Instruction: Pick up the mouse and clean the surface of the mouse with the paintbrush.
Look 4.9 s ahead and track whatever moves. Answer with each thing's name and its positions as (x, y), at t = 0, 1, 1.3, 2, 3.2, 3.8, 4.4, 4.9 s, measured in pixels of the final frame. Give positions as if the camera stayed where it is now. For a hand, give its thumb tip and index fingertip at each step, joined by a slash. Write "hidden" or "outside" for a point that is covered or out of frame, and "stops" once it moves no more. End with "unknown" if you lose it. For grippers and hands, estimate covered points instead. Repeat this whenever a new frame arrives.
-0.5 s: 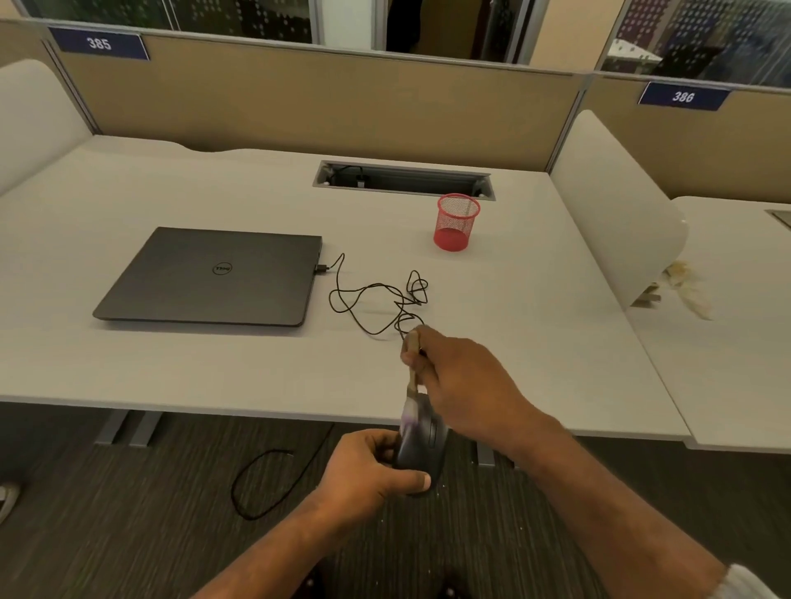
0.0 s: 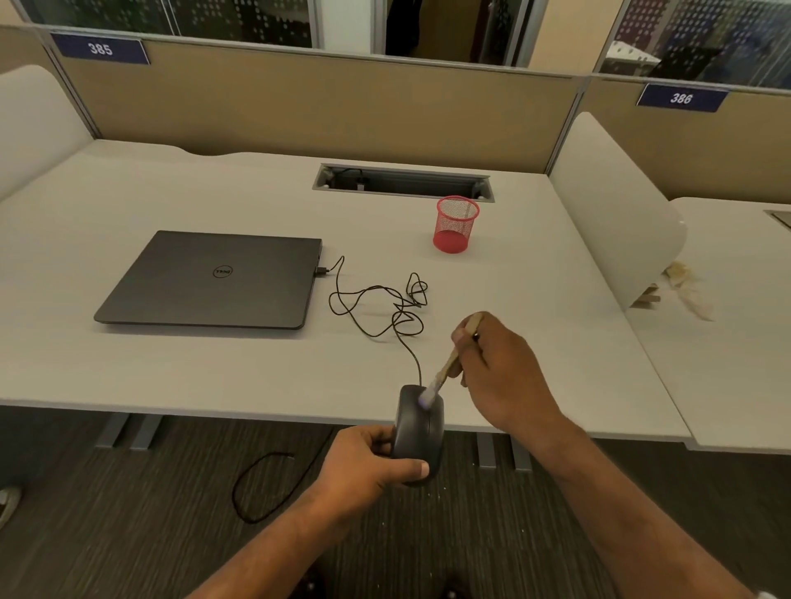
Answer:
black wired mouse: (419, 433) (418, 428) (418, 427) (419, 427) (395, 408) (403, 390) stops
wooden-handled paintbrush: (451, 359) (464, 351) (460, 350) (456, 343) (451, 411) (444, 388) (452, 395) (469, 362)
left hand: (421, 475)/(413, 443) (417, 469)/(415, 434) (415, 470)/(412, 432) (419, 473)/(416, 434) (389, 398)/(395, 401) (389, 368)/(398, 378) (387, 364)/(392, 374) (383, 363)/(394, 373)
right hand: (460, 327)/(456, 342) (474, 322)/(469, 335) (474, 318)/(465, 330) (469, 313)/(464, 323) (459, 396)/(448, 400) (457, 380)/(439, 383) (468, 386)/(452, 392) (492, 359)/(473, 351)

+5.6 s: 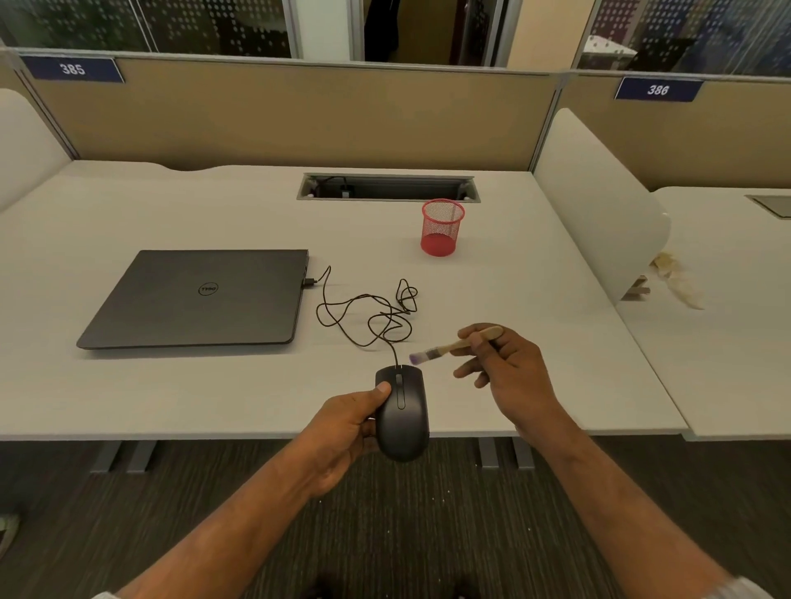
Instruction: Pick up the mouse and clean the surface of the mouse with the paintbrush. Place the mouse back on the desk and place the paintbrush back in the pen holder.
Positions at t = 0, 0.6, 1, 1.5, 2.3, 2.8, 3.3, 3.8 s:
black wired mouse: (402, 413) (407, 394) (421, 381) (439, 357) (443, 322) stops
wooden-handled paintbrush: (455, 346) (454, 341) (463, 338) (460, 319) (455, 294) (449, 300) (476, 240) (460, 208)
left hand: (382, 386)/(397, 397) (389, 371)/(402, 381) (405, 362)/(415, 370) (426, 337)/(422, 340) (389, 323)/(365, 295) stops
right hand: (475, 334)/(459, 333) (479, 356)/(463, 345) (460, 361)/(448, 361) (455, 344)/(458, 339) (459, 313)/(460, 310) (461, 312)/(458, 313) (490, 256)/(492, 246) (470, 202)/(469, 203)

